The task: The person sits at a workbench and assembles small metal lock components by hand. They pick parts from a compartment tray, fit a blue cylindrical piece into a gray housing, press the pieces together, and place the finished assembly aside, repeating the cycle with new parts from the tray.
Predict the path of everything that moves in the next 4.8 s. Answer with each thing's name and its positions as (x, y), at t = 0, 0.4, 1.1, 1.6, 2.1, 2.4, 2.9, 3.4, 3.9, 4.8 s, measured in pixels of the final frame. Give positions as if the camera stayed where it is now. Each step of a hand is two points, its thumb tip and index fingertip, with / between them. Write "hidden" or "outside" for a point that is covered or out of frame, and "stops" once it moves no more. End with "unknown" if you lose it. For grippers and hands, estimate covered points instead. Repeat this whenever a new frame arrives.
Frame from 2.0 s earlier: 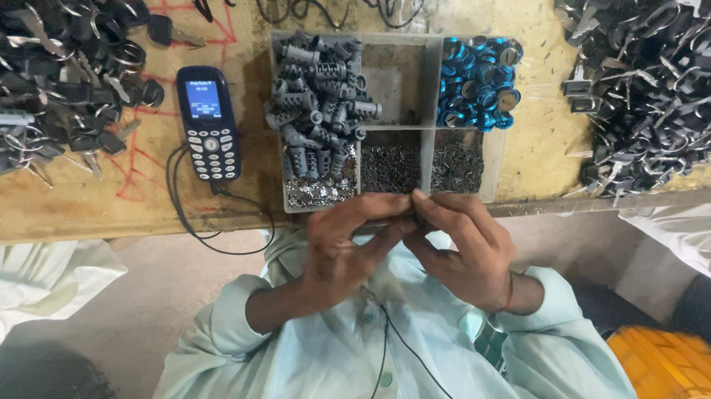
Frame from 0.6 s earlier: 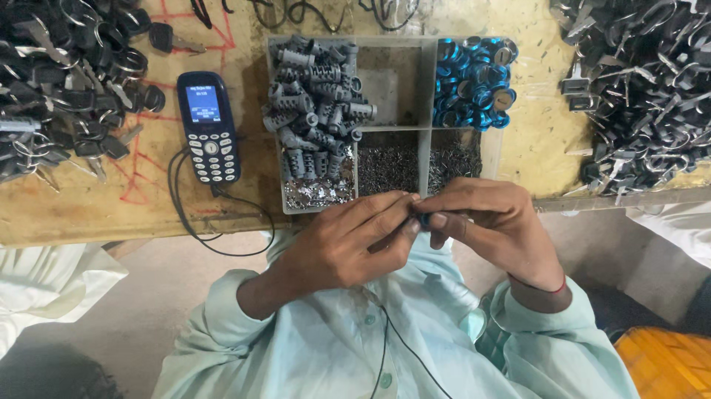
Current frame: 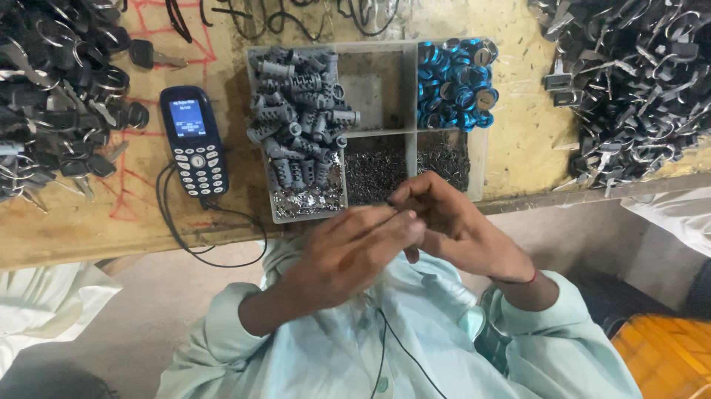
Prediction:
gray lock cylinder with blue cap: (412, 232) (412, 239) (402, 224) (395, 216) (546, 142) (505, 120) stops
black-headed keys on a ring: (560, 89) (560, 89) (562, 109) (419, 212) (542, 167) (529, 160) (504, 147) stops
tiny silver metal plate: hidden hidden hidden hidden hidden hidden hidden (338, 202) (352, 207) (384, 218)
left hand: (406, 253)/(410, 233) (419, 245)/(420, 224) (405, 227)/(406, 205) (381, 219)/(391, 197) (400, 231)/(394, 189) (325, 214)/(322, 196) (329, 203)/(329, 196) (332, 213)/(335, 193) (350, 212)/(351, 199) (371, 225)/(380, 209)
right hand: (416, 238)/(407, 202) (538, 126)/(520, 135) (565, 112)/(582, 115) (431, 218)/(436, 198) (529, 160)/(552, 107) (503, 144)/(506, 129) (386, 190)/(389, 177) (382, 185)/(386, 171) (386, 185)/(386, 171) (398, 227)/(392, 210)

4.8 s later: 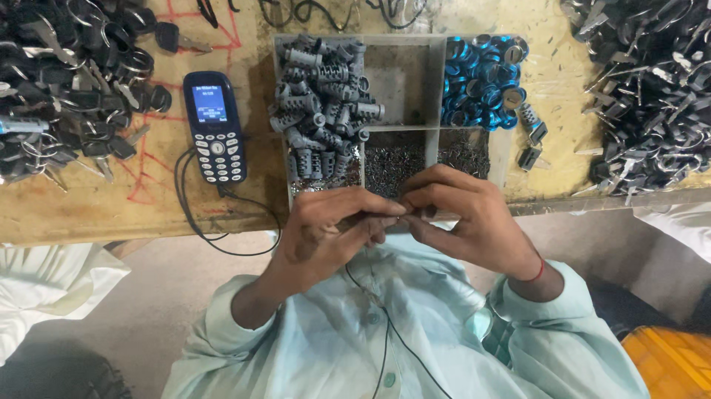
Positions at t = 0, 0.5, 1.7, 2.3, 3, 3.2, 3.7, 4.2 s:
tiny silver metal plate: (400, 215) (392, 213) (407, 207) (418, 209) (423, 216) (414, 215) hidden hidden
tiny dark spring: hidden hidden (468, 160) (470, 202) (427, 218) hidden hidden hidden
left hand: (387, 221)/(397, 206) (386, 218)/(392, 207) (399, 212)/(402, 204) (412, 216)/(414, 207) (412, 224)/(415, 213) (406, 220)/(407, 209) (407, 268)/(411, 259) (417, 269)/(421, 256)
right hand: (412, 224)/(408, 207) (480, 183)/(452, 160) (475, 169)/(474, 155) (470, 196)/(469, 192) (429, 222)/(437, 211) (427, 217)/(421, 204) (357, 162)/(356, 94) (362, 94)/(339, 66)

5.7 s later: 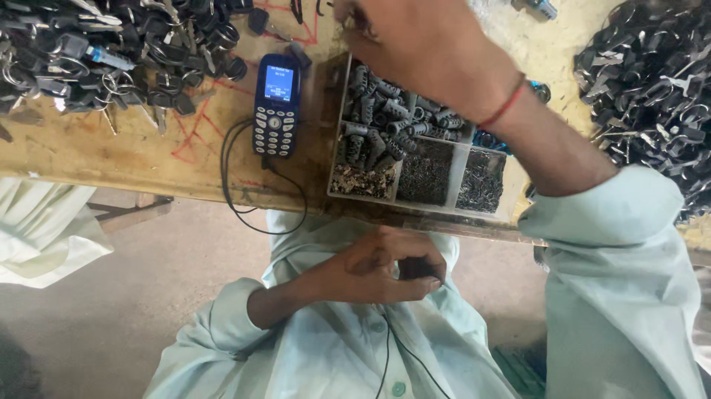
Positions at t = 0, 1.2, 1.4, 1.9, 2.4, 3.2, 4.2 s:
bunch of gray lock housings: (371, 147) (371, 147) (371, 147) (382, 136) (438, 109) (439, 100) (439, 100)
left hand: (435, 289)/(436, 277) (418, 290)/(421, 278) (410, 285)/(413, 275) (416, 287)/(419, 275) (417, 283)/(419, 272) (420, 287)/(422, 276) (422, 293)/(422, 284)
right hand: (363, 41)/(363, 25) (298, 42)/(304, 9) (405, 60)/(402, 28) (386, 175)/(363, 144) (438, 149)/(430, 129) (416, 174)/(423, 159) (431, 137)/(436, 114)

